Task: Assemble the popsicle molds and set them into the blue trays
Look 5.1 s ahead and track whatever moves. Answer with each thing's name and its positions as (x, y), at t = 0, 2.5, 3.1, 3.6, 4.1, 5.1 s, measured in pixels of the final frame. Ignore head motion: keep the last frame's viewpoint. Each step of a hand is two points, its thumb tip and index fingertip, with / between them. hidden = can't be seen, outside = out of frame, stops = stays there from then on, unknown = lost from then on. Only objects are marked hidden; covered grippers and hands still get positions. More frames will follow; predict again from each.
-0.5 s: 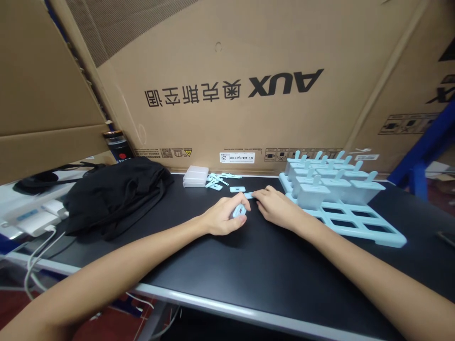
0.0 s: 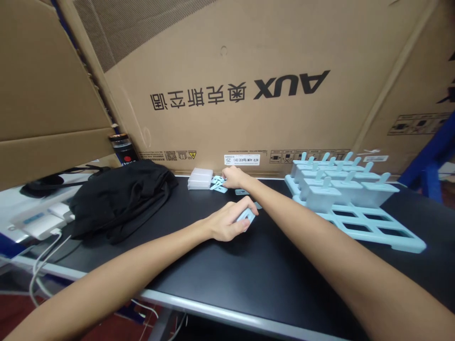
translucent popsicle mold with blue lid: (245, 217) hidden (351, 202) stops
translucent popsicle mold cup: (203, 173) (203, 173) (203, 173) (204, 175) (204, 176) (245, 212)
blue slotted mold lid: (257, 205) (257, 205) (257, 205) (257, 205) (257, 210) (262, 214)
blue popsicle stick: (222, 179) hidden (363, 184) stops
left hand: (254, 220)/(255, 215) (256, 222)/(258, 216) (247, 214)/(249, 214) (209, 184)/(204, 173) (207, 185)/(202, 176) (257, 223)/(254, 202)

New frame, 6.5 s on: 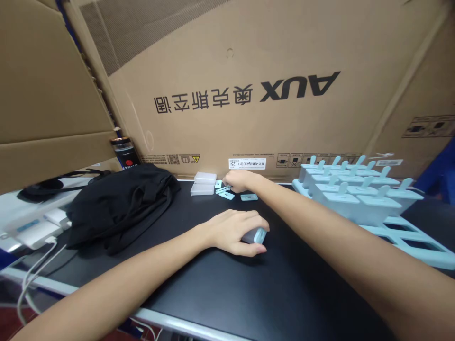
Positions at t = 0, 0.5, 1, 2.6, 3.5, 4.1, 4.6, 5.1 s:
translucent popsicle mold cup: (252, 235) (251, 220) (249, 217) (416, 214) stops
translucent popsicle mold cup: (205, 178) (205, 178) (205, 178) (205, 178) (205, 178) (206, 182) (206, 193) (257, 209)
blue slotted mold lid: (260, 236) (263, 219) (251, 205) (422, 200) (425, 202) stops
blue slotted mold lid: (249, 197) (249, 197) (249, 197) (249, 197) (249, 197) (249, 197) (253, 205) (277, 192)
blue popsicle stick: hidden (228, 187) (267, 182) (428, 192) (432, 193) stops
left hand: (265, 251)/(266, 232) (259, 235)/(265, 210) (262, 230)/(253, 203) (333, 243)/(335, 233) (336, 244)/(334, 233) (209, 194)/(204, 181) (206, 197)/(203, 182) (268, 221)/(264, 188)
right hand: (235, 189)/(229, 189) (240, 184)/(238, 184) (273, 175)/(273, 181) (416, 160)/(431, 172) unknown

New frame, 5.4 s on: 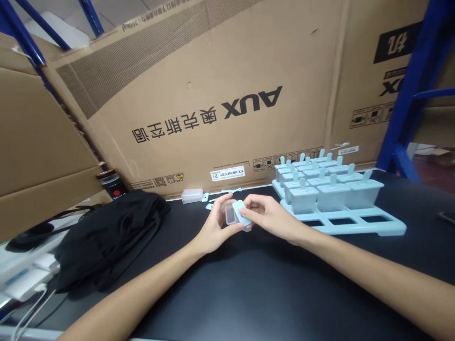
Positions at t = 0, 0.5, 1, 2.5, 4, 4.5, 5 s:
translucent popsicle mold cup: (235, 216) (229, 224) (221, 226) (228, 221) hidden hidden hidden
blue slotted mold lid: (242, 213) (234, 221) (227, 223) (229, 209) hidden hidden hidden
left hand: (241, 226)/(232, 197) (243, 247)/(230, 205) (231, 227)/(231, 214) (228, 220)/(221, 206) (213, 210)/(217, 207) (198, 197)/(194, 187) (195, 201)/(190, 195)
right hand: (238, 211)/(244, 215) (231, 219)/(241, 231) (236, 203)/(234, 213) (231, 192)/(236, 189) unknown

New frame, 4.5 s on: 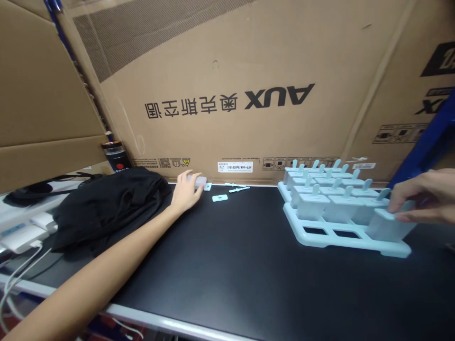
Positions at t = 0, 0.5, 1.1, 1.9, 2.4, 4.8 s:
translucent popsicle mold cup: (199, 181) (197, 182) (194, 172) (232, 213) (230, 214) hidden
blue slotted mold lid: (220, 198) (220, 198) (239, 214) (248, 211) (239, 213) hidden
left hand: (203, 185)/(201, 174) (199, 188)/(194, 181) (192, 171)/(190, 176) (237, 221)/(238, 208) (239, 225)/(237, 197) (321, 245)/(312, 236)

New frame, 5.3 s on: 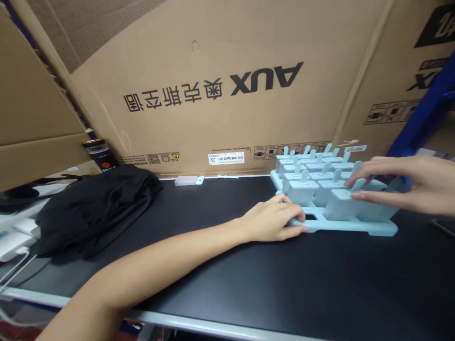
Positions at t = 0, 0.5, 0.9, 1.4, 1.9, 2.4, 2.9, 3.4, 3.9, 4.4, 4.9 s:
translucent popsicle mold cup: (186, 181) (186, 181) (188, 180) (189, 181) (200, 184) (209, 190) (208, 194) (205, 197) (207, 200) (208, 198) (208, 192)
blue slotted mold lid: (200, 180) (200, 180) (200, 180) (200, 180) (217, 193) (214, 179) (212, 193) (206, 197) (211, 198) (209, 194) (209, 189)
blue popsicle stick: (228, 177) (228, 177) (228, 177) (228, 177) (228, 177) (228, 177) (228, 177) (228, 177) (217, 178) (223, 171) (214, 174)
left hand: (309, 232)/(303, 223) (299, 229)/(299, 225) (190, 184)/(188, 173) (185, 185)/(181, 175) (204, 193)/(200, 174) (215, 201)/(216, 180) (216, 203)/(215, 181) (215, 204)/(211, 189) (215, 205)/(216, 194) (214, 198)/(217, 193) (215, 198)/(215, 182)
right hand: (357, 202)/(350, 188) (345, 196)/(352, 190) (252, 188)/(257, 188) (212, 183)/(211, 179) (224, 195)/(224, 189) (214, 175)/(219, 180) (211, 188)/(217, 198) (209, 193)/(216, 209) (220, 182)/(222, 180) (224, 175)/(224, 171) (213, 181)/(213, 171)

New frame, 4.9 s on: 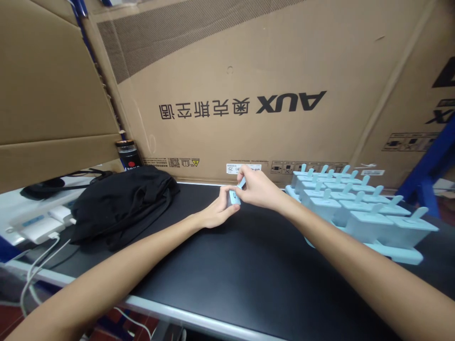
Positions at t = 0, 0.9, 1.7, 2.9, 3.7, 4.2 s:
translucent popsicle mold cup: (409, 234) (409, 234) (409, 234) (409, 234) (409, 234) (351, 235)
translucent popsicle mold cup: (368, 228) (368, 228) (368, 228) (368, 228) (368, 228) (316, 230)
translucent popsicle mold cup: (230, 200) (241, 211) (242, 212) (250, 218) (336, 227) (286, 228)
blue slotted mold lid: (414, 224) (414, 224) (414, 224) (414, 224) (414, 224) (353, 224)
blue slotted mold lid: (373, 218) (373, 218) (373, 218) (373, 218) (373, 218) (317, 219)
blue slotted mold lid: (234, 197) (240, 197) (242, 200) (251, 207) (344, 217) (291, 220)
blue popsicle stick: (419, 213) (419, 213) (419, 213) (419, 213) (419, 213) (357, 214)
blue popsicle stick: (377, 208) (377, 208) (377, 208) (377, 208) (377, 208) (321, 211)
blue popsicle stick: (241, 184) (239, 190) (240, 194) (254, 208) (351, 210) (296, 214)
blue popsicle tray: (355, 238) (355, 238) (355, 238) (355, 238) (365, 243) (314, 246)
left hand: (239, 206)/(237, 191) (242, 214)/(237, 197) (243, 218)/(239, 199) (249, 217)/(246, 204) (337, 241)/(329, 213) (281, 246)/(279, 217)
right hand: (238, 190)/(239, 181) (243, 200)/(249, 198) (255, 201)/(250, 204) (260, 203)/(262, 206) (398, 234)/(408, 217) (341, 243)/(353, 214)

